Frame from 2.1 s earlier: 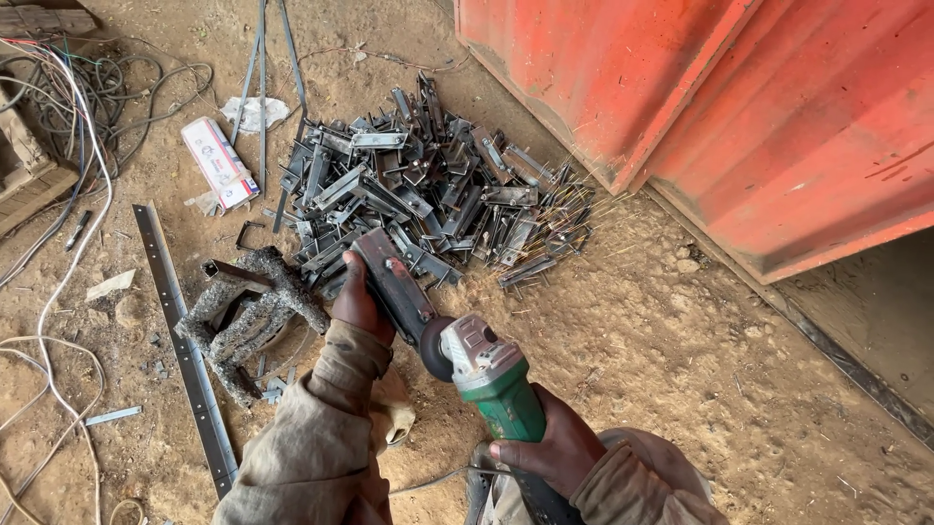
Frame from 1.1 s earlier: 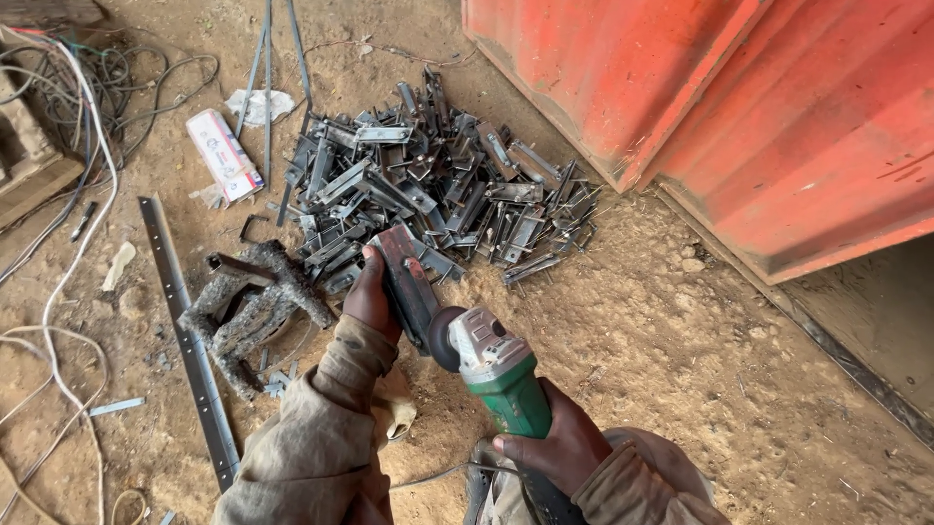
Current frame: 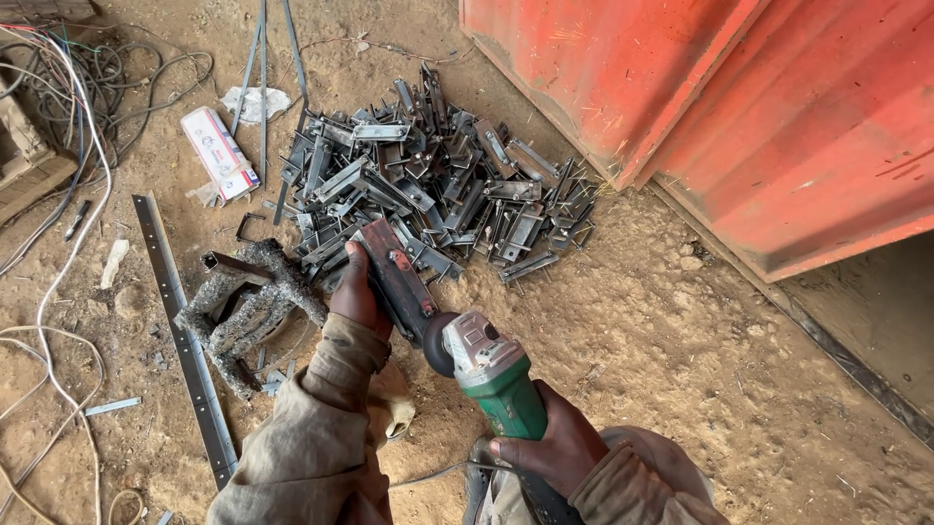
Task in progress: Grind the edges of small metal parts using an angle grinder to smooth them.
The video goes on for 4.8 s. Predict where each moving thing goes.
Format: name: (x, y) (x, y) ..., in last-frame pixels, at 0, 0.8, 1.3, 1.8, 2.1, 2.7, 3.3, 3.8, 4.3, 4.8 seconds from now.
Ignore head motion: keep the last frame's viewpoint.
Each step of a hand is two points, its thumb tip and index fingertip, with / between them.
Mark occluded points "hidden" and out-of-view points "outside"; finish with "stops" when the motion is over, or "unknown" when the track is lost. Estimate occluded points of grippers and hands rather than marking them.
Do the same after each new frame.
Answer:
metal bracket with bent rod: (397, 280) (399, 282) (405, 295) (406, 303) (406, 298) stops
left hand: (350, 243)/(390, 249) (347, 245)/(393, 250) (356, 246)/(401, 258) (357, 246)/(408, 257) (361, 247)/(406, 266) (351, 248)/(399, 254) (352, 249)/(400, 257) (346, 245)/(396, 251) (347, 248)/(400, 250) (356, 247)/(407, 250)
right hand: (492, 442)/(504, 412) (494, 437)/(506, 408) (494, 433)/(510, 404) (501, 429)/(515, 402) (494, 439)/(512, 410) (488, 455)/(493, 409) (487, 455)/(493, 412) (479, 451)/(497, 414) (488, 454)/(486, 402) (488, 454)/(488, 404)

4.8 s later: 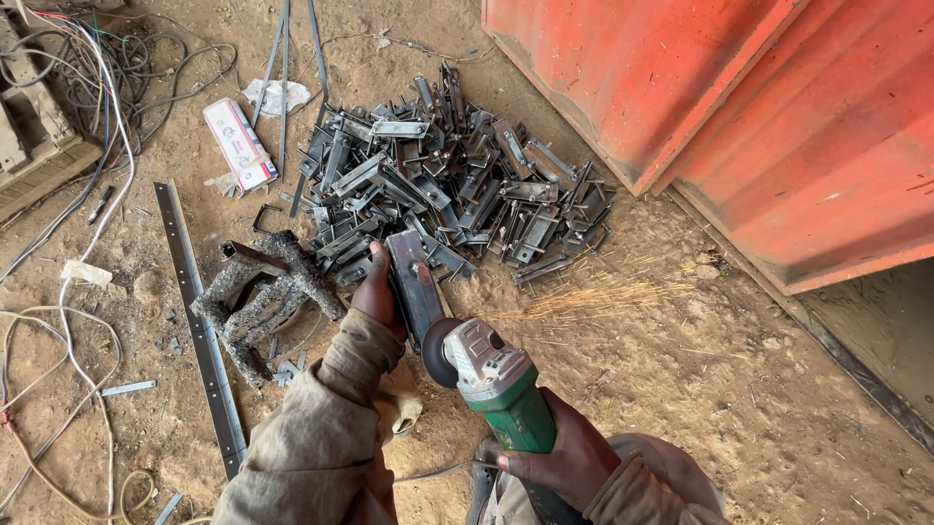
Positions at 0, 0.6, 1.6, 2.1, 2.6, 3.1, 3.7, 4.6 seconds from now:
green angle grinder: (514, 408) (526, 394) (556, 455) (566, 479) (565, 475) (555, 470) (532, 473) (516, 486)
metal bracket with bent rod: (417, 290) (410, 283) (300, 487) outside outside (401, 354) (444, 385) (440, 397)
left hand: (373, 243)/(423, 248) (362, 234)/(407, 247) outside outside outside (354, 367)/(363, 364) (390, 391)/(400, 390) (396, 397)/(405, 416)
right hand: (499, 455)/(500, 404) (507, 439)/(521, 409) (528, 493)/(538, 471) (543, 517)/(553, 498) (540, 515)/(553, 493) (531, 508)/(544, 484) (506, 518)/(526, 488) outside/(513, 502)

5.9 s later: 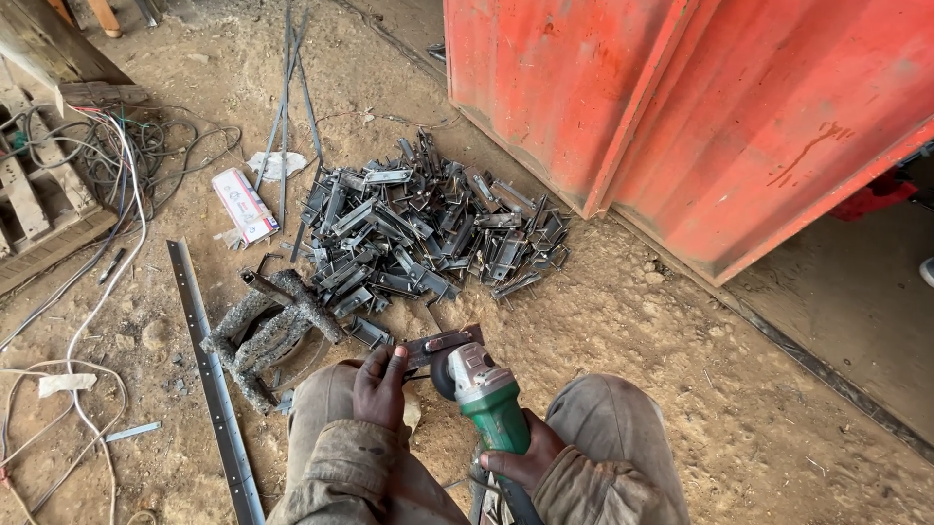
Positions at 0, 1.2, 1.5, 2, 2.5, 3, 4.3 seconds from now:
green angle grinder: (496, 416) (520, 402) (516, 404) (528, 396) (537, 394) (542, 390) (523, 405)
metal bracket with bent rod: (433, 349) (417, 355) (414, 349) (409, 341) (436, 361) (400, 378) (440, 370)
left hand: (401, 348)/(407, 365) (364, 349)/(377, 359) (359, 347)/(378, 352) (348, 343)/(360, 345) (389, 372)/(395, 352) (359, 422)/(396, 371) (422, 325)/(436, 358)
right hand: (482, 457)/(496, 432) (500, 434)/(516, 416) (495, 438)/(514, 420) (509, 426)/(522, 413) (519, 425)/(524, 413) (523, 419)/(530, 406) (505, 437)/(513, 408)

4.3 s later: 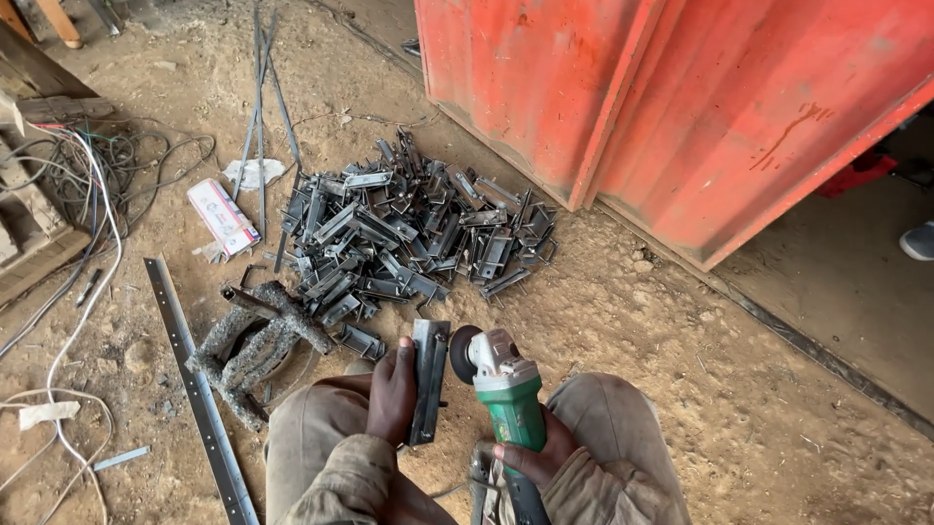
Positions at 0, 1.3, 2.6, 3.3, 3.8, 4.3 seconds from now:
left hand: (404, 338)/(421, 370) (400, 345)/(413, 343) (395, 347)/(412, 354) (399, 347)/(417, 366) (397, 349)/(417, 355) (397, 345)/(432, 375)

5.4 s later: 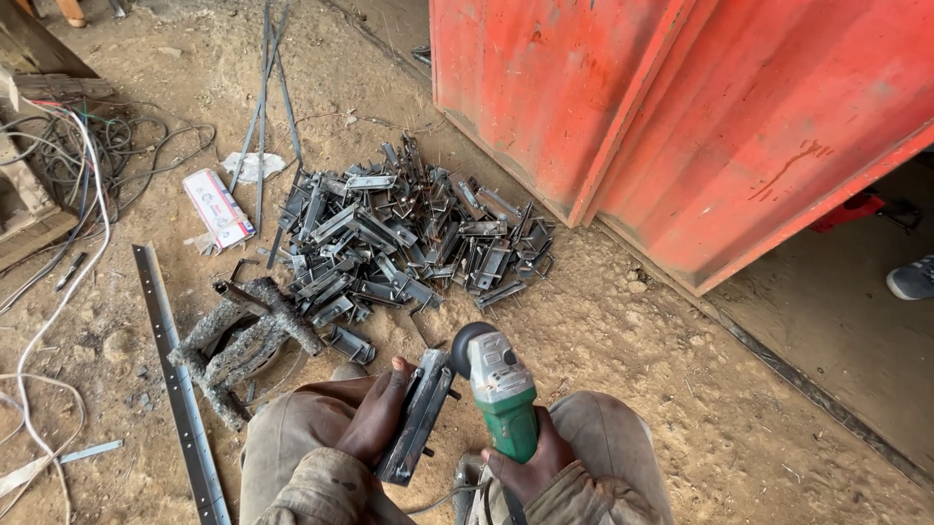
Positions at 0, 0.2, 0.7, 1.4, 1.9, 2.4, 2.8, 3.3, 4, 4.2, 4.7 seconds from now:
green angle grinder: (509, 419) (509, 420) (529, 406) (511, 420) (514, 415) (482, 444) (477, 449) stops
metal bracket with bent rod: (416, 416) (415, 412) (421, 410) (422, 409) (426, 402) (382, 357) (371, 353) (366, 352) (359, 355) (362, 356) (367, 360)
left hand: (398, 352)/(421, 376) (398, 350)/(416, 370) (393, 348)/(433, 385) (401, 356)/(416, 371) (403, 349)/(413, 362) (334, 325)/(355, 336) (321, 330)/(365, 334) (319, 326)/(342, 368) (307, 332)/(363, 335) (312, 330)/(366, 329) (318, 332)/(371, 342)
right hand: (486, 452)/(510, 422) (488, 453)/(512, 425) (510, 435)/(523, 416) (491, 455)/(508, 428) (494, 446)/(508, 423) (463, 482)/(483, 449) (462, 490)/(476, 454) (460, 492)/(471, 449) (463, 493)/(470, 448) (466, 489)/(476, 441) (462, 497)/(466, 448)

